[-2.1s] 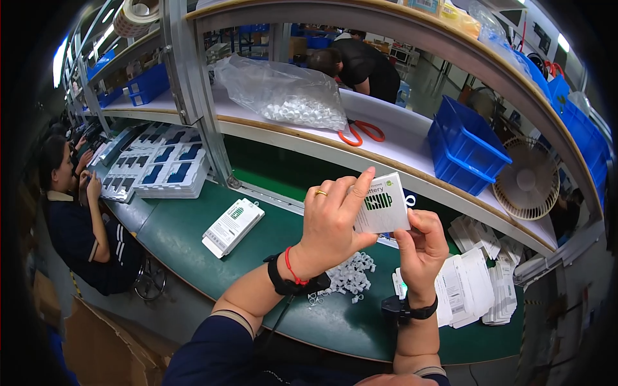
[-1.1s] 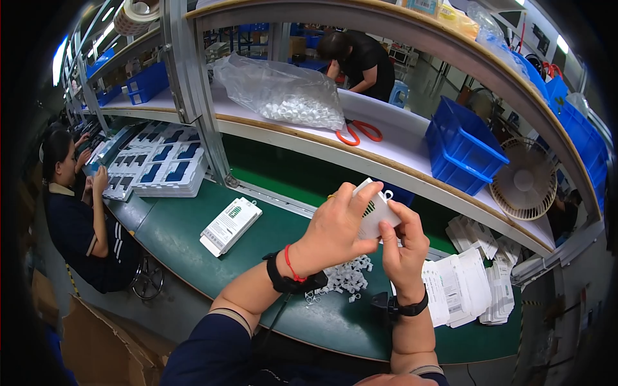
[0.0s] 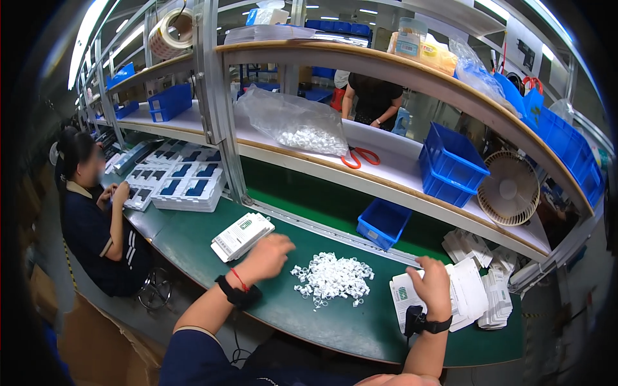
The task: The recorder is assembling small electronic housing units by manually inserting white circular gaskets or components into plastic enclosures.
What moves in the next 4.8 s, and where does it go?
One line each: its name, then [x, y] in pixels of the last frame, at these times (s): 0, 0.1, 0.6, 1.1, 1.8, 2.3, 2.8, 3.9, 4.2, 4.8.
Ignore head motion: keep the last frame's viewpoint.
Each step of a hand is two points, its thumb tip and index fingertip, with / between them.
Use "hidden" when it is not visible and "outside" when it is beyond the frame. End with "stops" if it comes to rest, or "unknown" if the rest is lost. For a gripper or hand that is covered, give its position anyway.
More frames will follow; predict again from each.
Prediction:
white battery box: [408, 297] [409, 296] [409, 295] [411, 294] [422, 251] [382, 239] [387, 242] [376, 251] [382, 239] [371, 246]
small white plastic hook: hidden hidden hidden [318, 256] [360, 248] [373, 248] [378, 247] [377, 244] [377, 244] [370, 230]
left hand: [283, 259]/[291, 246] [296, 273]/[307, 265] [298, 275]/[300, 272] [320, 259]/[319, 254] [360, 255]/[349, 256] [367, 254]/[369, 246] [371, 258]/[371, 249] [375, 261]/[373, 251] [374, 250]/[374, 243] [367, 231]/[365, 229]
right hand: [409, 271]/[418, 262] [405, 288]/[421, 272] [404, 298]/[422, 280] [395, 305]/[421, 280] [450, 249]/[455, 230] [384, 247]/[384, 235] [382, 249]/[387, 243] [376, 256]/[377, 249] [381, 249]/[384, 244] [379, 243]/[383, 215]

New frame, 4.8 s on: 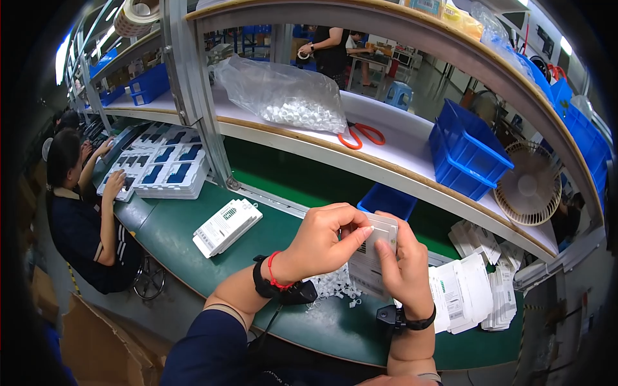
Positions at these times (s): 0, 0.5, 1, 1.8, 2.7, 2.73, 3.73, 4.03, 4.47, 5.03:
white battery box: [372, 255] [369, 257] [377, 254] [373, 271] [371, 279] [371, 273] [346, 258] [347, 257] [367, 246] [378, 241]
small white plastic hook: [371, 229] hidden hidden hidden hidden hidden [349, 223] [342, 220] [366, 215] [383, 203]
left hand: [368, 230]/[365, 227] [365, 226]/[363, 226] [375, 250]/[375, 248] [381, 270]/[379, 261] [383, 272]/[384, 222] [382, 269]/[384, 222] [302, 298]/[370, 178] [314, 285]/[369, 178] [335, 259]/[376, 200] [364, 247]/[379, 228]
right hand: [382, 244]/[388, 210] [374, 248]/[375, 221] [390, 263]/[385, 243] [386, 266]/[395, 260] [402, 250]/[410, 247] [399, 249]/[403, 244] [358, 279]/[349, 270] [352, 283]/[347, 273] [366, 269]/[365, 268] [374, 262]/[375, 265]

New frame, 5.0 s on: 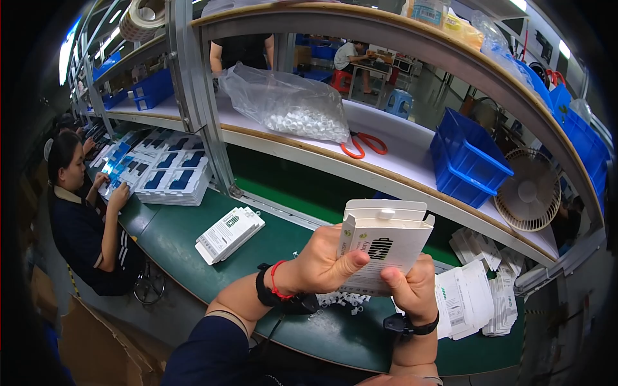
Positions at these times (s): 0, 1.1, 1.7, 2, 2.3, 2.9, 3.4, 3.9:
white battery box: [381, 249] [359, 224] [369, 227] [370, 230] [367, 235] [349, 235] [378, 234] [376, 231]
small white plastic hook: [386, 212] [372, 203] [382, 219] [385, 224] [387, 228] [393, 239] hidden hidden
left hand: [367, 256]/[382, 236] [382, 261]/[340, 170] [380, 255]/[370, 195] [376, 255]/[374, 198] [374, 258]/[373, 202] [378, 255]/[397, 215] [369, 259]/[381, 198] [363, 254]/[381, 195]
right hand: [377, 270]/[378, 273] [349, 264]/[357, 267] [395, 243]/[397, 212] [389, 245]/[391, 217] [386, 246]/[387, 224] [385, 242]/[389, 234] [414, 231]/[413, 232] [408, 233]/[408, 226]

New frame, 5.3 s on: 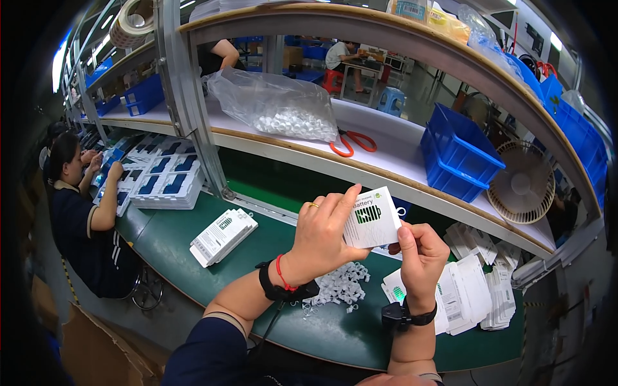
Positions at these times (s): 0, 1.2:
white battery box: [365, 221] [348, 214]
small white plastic hook: [401, 211] [380, 200]
left hand: [361, 245]/[358, 185] [349, 236]/[337, 182]
right hand: [400, 230]/[396, 227] [391, 225]/[400, 205]

